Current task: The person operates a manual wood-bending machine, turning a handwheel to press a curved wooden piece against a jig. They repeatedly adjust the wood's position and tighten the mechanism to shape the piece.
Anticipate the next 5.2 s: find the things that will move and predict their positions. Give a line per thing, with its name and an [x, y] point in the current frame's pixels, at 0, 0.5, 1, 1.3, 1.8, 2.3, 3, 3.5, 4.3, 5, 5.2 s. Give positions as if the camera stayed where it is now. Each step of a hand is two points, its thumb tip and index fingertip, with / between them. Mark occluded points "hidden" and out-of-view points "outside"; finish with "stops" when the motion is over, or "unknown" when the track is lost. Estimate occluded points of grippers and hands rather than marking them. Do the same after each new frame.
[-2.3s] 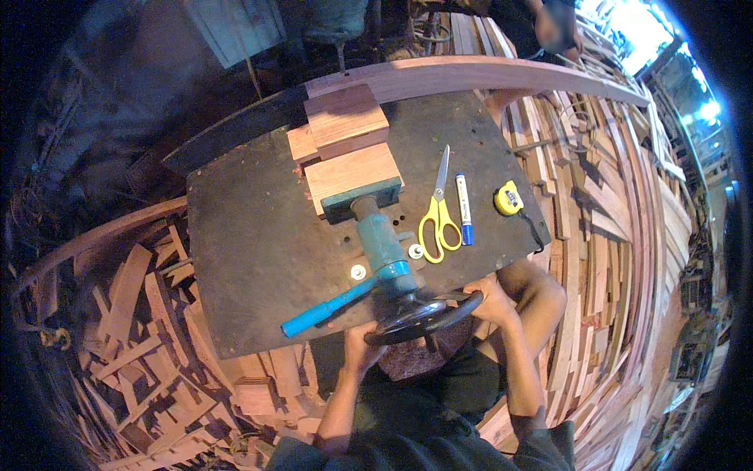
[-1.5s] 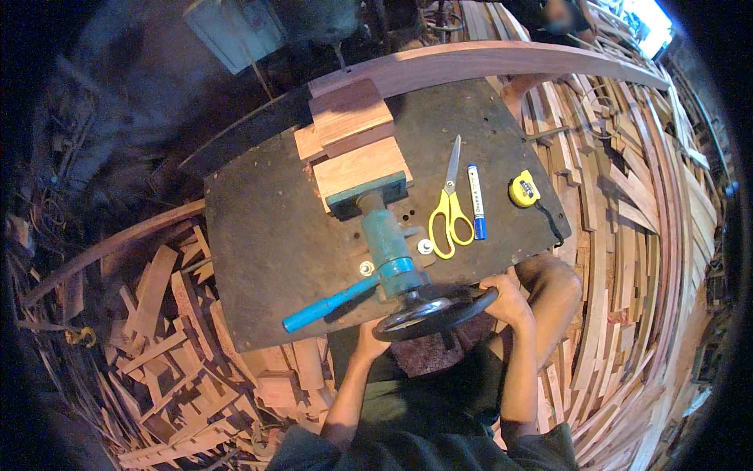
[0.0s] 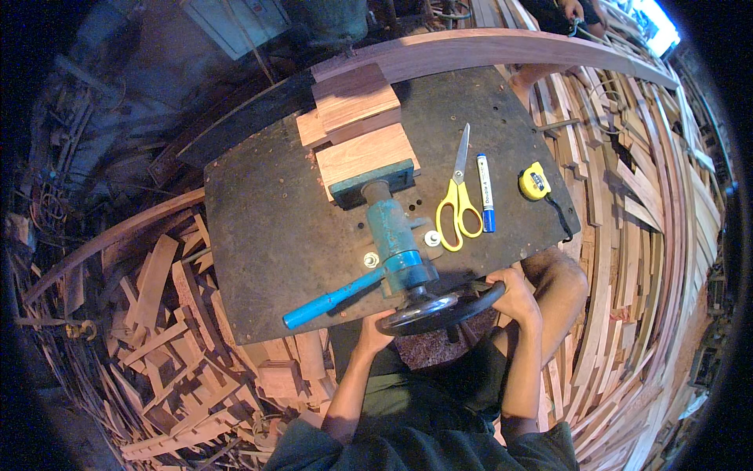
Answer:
large black handwheel: [442, 310] [442, 310] [437, 299] [431, 295] [438, 305] [433, 311] [430, 310] [434, 311] stops
left hand: [400, 321]/[400, 313] [401, 319]/[402, 309] [391, 307]/[392, 306] [389, 304]/[390, 300] [395, 309]/[394, 300] [396, 311]/[396, 301] [394, 312]/[390, 315] [392, 313]/[388, 318] [396, 317]/[386, 305] [394, 312]/[392, 309] [394, 312]/[392, 308]
right hand: [483, 293]/[497, 289] [487, 293]/[495, 288] [489, 289]/[492, 287] [486, 288]/[488, 285] [482, 298]/[487, 284] [473, 297]/[477, 291] [474, 283]/[481, 294] [477, 280]/[488, 293] [472, 291]/[482, 293] stops

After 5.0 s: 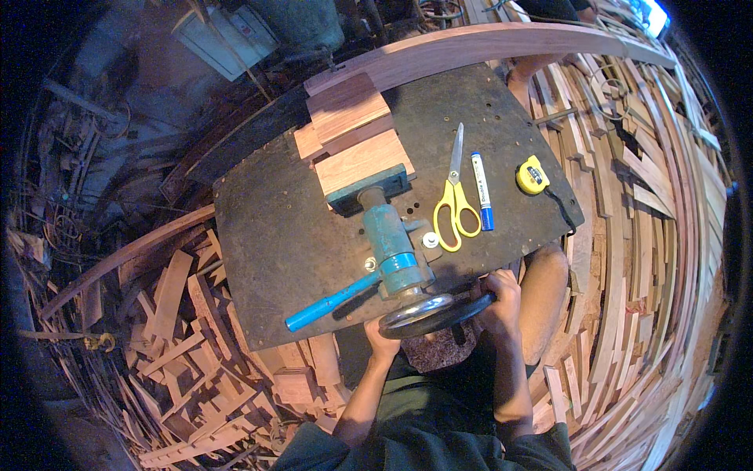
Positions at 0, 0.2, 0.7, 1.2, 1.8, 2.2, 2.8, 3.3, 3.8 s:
left hand: [401, 315]/[399, 312] [401, 315]/[399, 311] [401, 315]/[398, 308] [399, 315]/[398, 307] [399, 315]/[399, 309] [398, 314]/[397, 303] [396, 314]/[395, 309] [398, 318]/[392, 327] [398, 318]/[397, 315]

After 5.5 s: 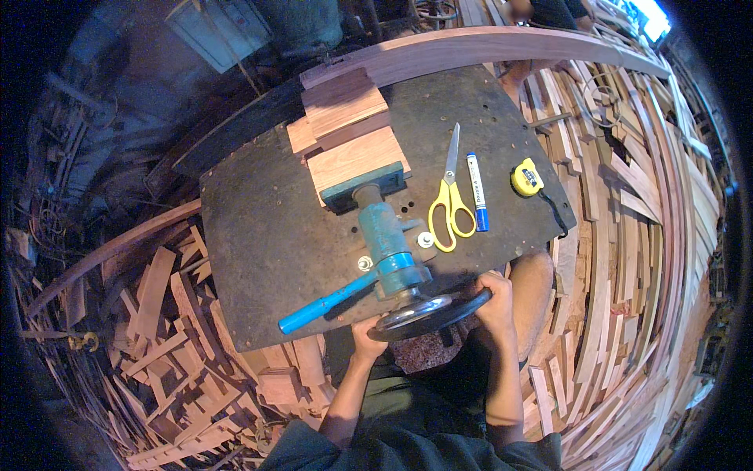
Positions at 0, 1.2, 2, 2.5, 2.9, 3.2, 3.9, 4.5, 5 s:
left hand: [389, 320]/[385, 308] [388, 315]/[389, 313] [387, 315]/[389, 310] [388, 315]/[388, 313] [388, 313]/[386, 309] [386, 316]/[382, 320] [389, 316]/[382, 325] [389, 319]/[386, 319] [396, 331]/[389, 310]

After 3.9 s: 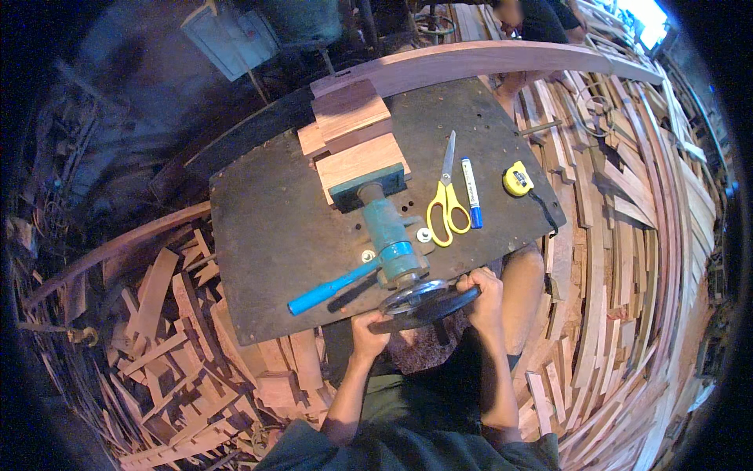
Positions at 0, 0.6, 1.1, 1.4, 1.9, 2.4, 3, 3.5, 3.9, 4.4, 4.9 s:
left hand: [389, 316]/[382, 326] [388, 321]/[386, 322] [395, 332]/[389, 313] [393, 329]/[388, 309] [395, 327]/[389, 308] [392, 326]/[389, 309] [393, 324]/[389, 305] [392, 322]/[391, 308] [391, 321]/[390, 311] [390, 320]/[388, 316] [384, 321]/[386, 321]

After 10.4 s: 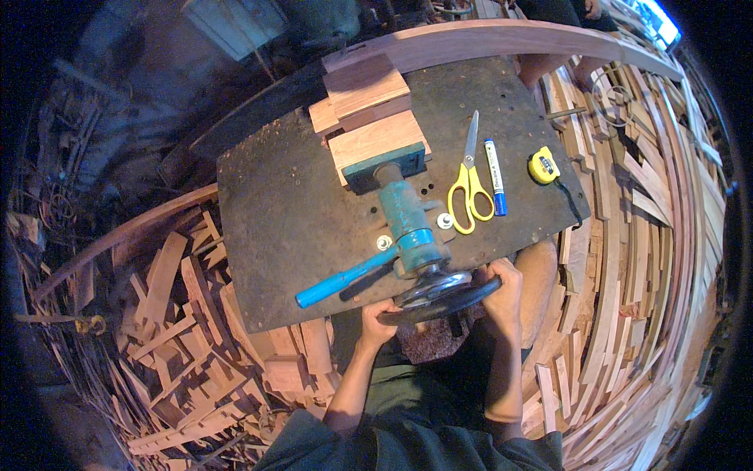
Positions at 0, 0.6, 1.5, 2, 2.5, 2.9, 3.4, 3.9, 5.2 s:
large black handwheel: [440, 300] [446, 298] [448, 300] [454, 296] [451, 293] [455, 293] stops
left hand: [401, 308]/[390, 315] [403, 311]/[400, 313] [402, 297]/[402, 298] [413, 301]/[409, 291] [406, 305]/[397, 291] [418, 301]/[412, 289] [418, 300]/[413, 294] [417, 297]/[410, 288] [414, 300]/[408, 289]
right hand: [484, 271]/[495, 281] [492, 263]/[497, 274] [493, 272]/[502, 277] [492, 267]/[507, 273] [495, 287]/[503, 268] [499, 258]/[504, 269] [500, 261]/[507, 272] stops

